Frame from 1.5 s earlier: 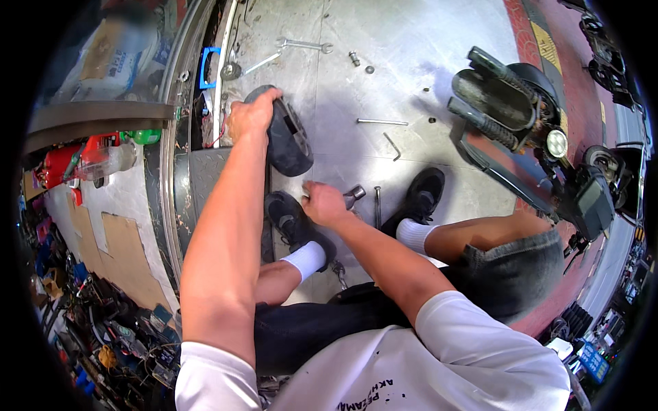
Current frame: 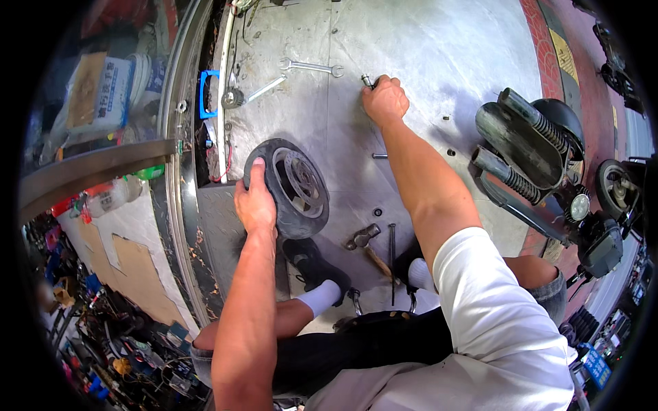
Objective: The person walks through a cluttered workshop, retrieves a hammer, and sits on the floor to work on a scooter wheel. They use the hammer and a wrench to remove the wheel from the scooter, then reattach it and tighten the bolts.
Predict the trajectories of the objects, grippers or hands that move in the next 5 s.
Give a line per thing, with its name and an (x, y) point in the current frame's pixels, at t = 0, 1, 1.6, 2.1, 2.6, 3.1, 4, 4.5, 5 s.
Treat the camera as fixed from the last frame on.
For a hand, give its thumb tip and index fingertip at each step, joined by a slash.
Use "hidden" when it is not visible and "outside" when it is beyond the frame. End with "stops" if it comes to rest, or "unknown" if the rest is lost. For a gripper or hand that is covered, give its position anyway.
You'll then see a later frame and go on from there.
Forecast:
ball-peen hammer with wooden handle: (371, 250) (371, 250) (371, 250) (371, 250) (371, 250) (371, 250) (371, 250) (367, 247) (369, 234)
small metal bushing: (367, 81) (320, 177) (319, 183) hidden hidden hidden hidden hidden hidden
small round wheel bearing: (377, 212) (377, 212) (377, 212) (377, 212) (364, 202) (316, 183) (317, 183) hidden hidden
left hand: (258, 160)/(244, 179) (265, 164)/(274, 167) (264, 163)/(271, 167) (270, 160)/(275, 168) (277, 164)/(282, 167) (276, 166)/(278, 168) (275, 167)/(276, 169) (259, 161)/(272, 168) (267, 160)/(276, 163)
right hand: (365, 89)/(380, 86) (318, 182)/(321, 175) (325, 174)/(321, 166) (378, 182)/(385, 180) (361, 199)/(370, 193) (315, 179)/(318, 180) (314, 179)/(332, 195) (370, 239)/(378, 240) (370, 238)/(380, 238)

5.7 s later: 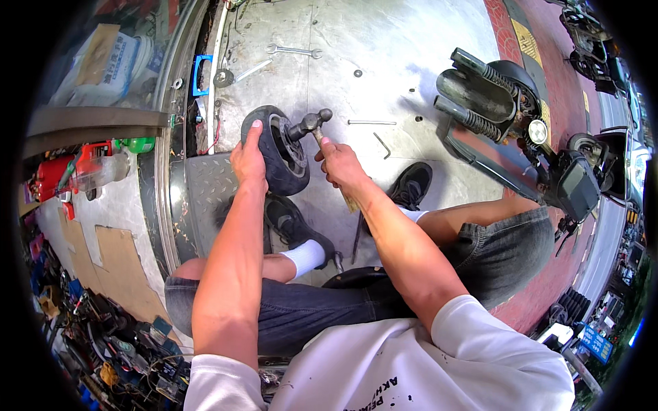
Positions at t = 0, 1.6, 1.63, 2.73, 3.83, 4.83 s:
ball-peen hammer with wooden handle: (322, 144) (321, 149) (321, 148) (333, 142) (323, 147) (337, 142)

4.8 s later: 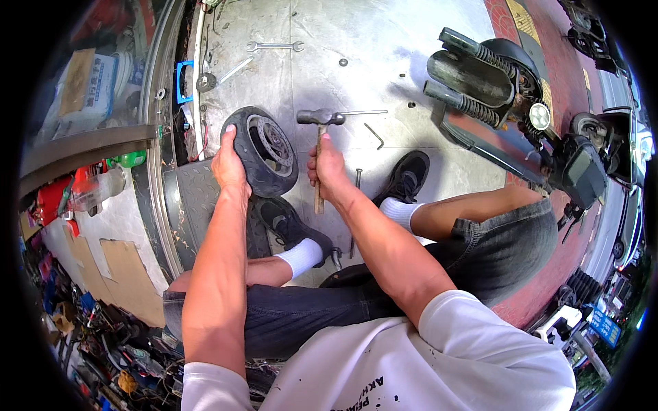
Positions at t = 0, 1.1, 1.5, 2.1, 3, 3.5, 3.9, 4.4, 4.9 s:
ball-peen hammer with wooden handle: (321, 139) (305, 149) (304, 147) (306, 141) (304, 138) (305, 151) (325, 134) (315, 133) (315, 133)
left hand: (231, 126)/(244, 133) (238, 125)/(247, 134) (236, 125)/(247, 134) (229, 128)/(242, 134) (227, 128)/(239, 130) (224, 126)/(238, 131) (228, 125)/(241, 133) (243, 127)/(238, 138) (250, 127)/(240, 136)
right hand: (326, 136)/(311, 155) (307, 142)/(299, 165) (307, 141)/(300, 165) (308, 134)/(301, 158) (309, 133)/(299, 158) (309, 145)/(300, 168) (323, 141)/(330, 141) (294, 148)/(290, 135) (294, 156)/(294, 148)

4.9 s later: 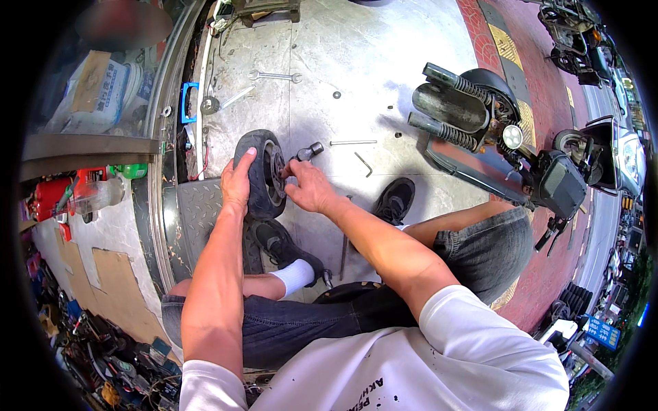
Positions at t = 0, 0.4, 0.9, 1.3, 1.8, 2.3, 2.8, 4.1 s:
small scooter wheel with black tire: (261, 175) (260, 175) (264, 173) (273, 185) (309, 205) (342, 180) (351, 118) (405, 102)
left hand: (251, 151)/(239, 160) (251, 148)/(245, 155) (259, 146)/(233, 147) (285, 174)/(251, 163) (287, 216)/(286, 183) (322, 184)/(361, 175) (306, 93)/(294, 95) (366, 73)/(371, 83)
right hand: (289, 181)/(289, 173) (288, 189)/(288, 183) (342, 159)/(338, 153) (336, 201)/(340, 185) (327, 221)/(337, 182) (327, 225)/(353, 187) (331, 120)/(331, 128) (430, 97)/(416, 96)

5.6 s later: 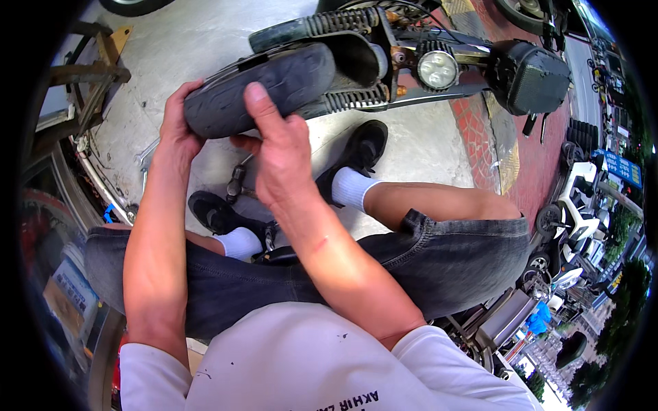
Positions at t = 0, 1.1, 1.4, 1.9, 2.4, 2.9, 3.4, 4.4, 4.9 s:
small scooter wheel with black tire: (259, 90) (264, 83) (268, 85) (284, 81) (277, 82) stops
small black axle spacer: (310, 115) (310, 115) (310, 115) (310, 115) (310, 115) (310, 115) (292, 113) (260, 152) (252, 175)
left hand: (198, 80)/(212, 84) (190, 78)/(208, 81) (193, 80)/(208, 84) (212, 67)/(231, 74) (201, 79)/(218, 89) (263, 156)/(268, 155) (275, 153)/(281, 156) (267, 149)/(280, 154) (266, 165)/(266, 165)
right hand: (260, 85)/(245, 90) (271, 82)/(245, 90) (298, 76)/(270, 83) (336, 78)/(296, 90) (365, 92)/(328, 94) (306, 111)/(321, 109) (302, 105)/(321, 92) (286, 148)/(280, 139) (273, 170)/(264, 158)

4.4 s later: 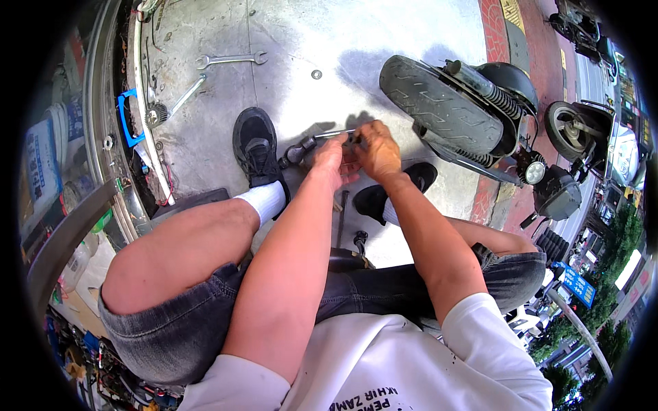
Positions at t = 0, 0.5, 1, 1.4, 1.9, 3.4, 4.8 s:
small scooter wheel with black tire: (440, 106) (440, 106) (440, 106) (440, 106) (422, 102) (449, 103) (449, 107)
silver axle bolt: (336, 133) (336, 133) (357, 127) (358, 153) (370, 179) (417, 143) (408, 137)
small black axle spacer: (357, 139) (340, 153) (348, 98) (386, 90) hidden hidden hidden
left hand: (347, 138)/(353, 148) (333, 150)/(332, 150) (341, 101)/(346, 102) (388, 91)/(390, 93) (413, 78)/(416, 83) (413, 87)/(417, 90) (413, 85)/(419, 88)
right hand: (360, 146)/(361, 136) (343, 159)/(343, 144) (333, 133)/(336, 138) (350, 153)/(349, 158) (362, 179)/(362, 186) (414, 157)/(405, 153) (405, 150)/(398, 143)

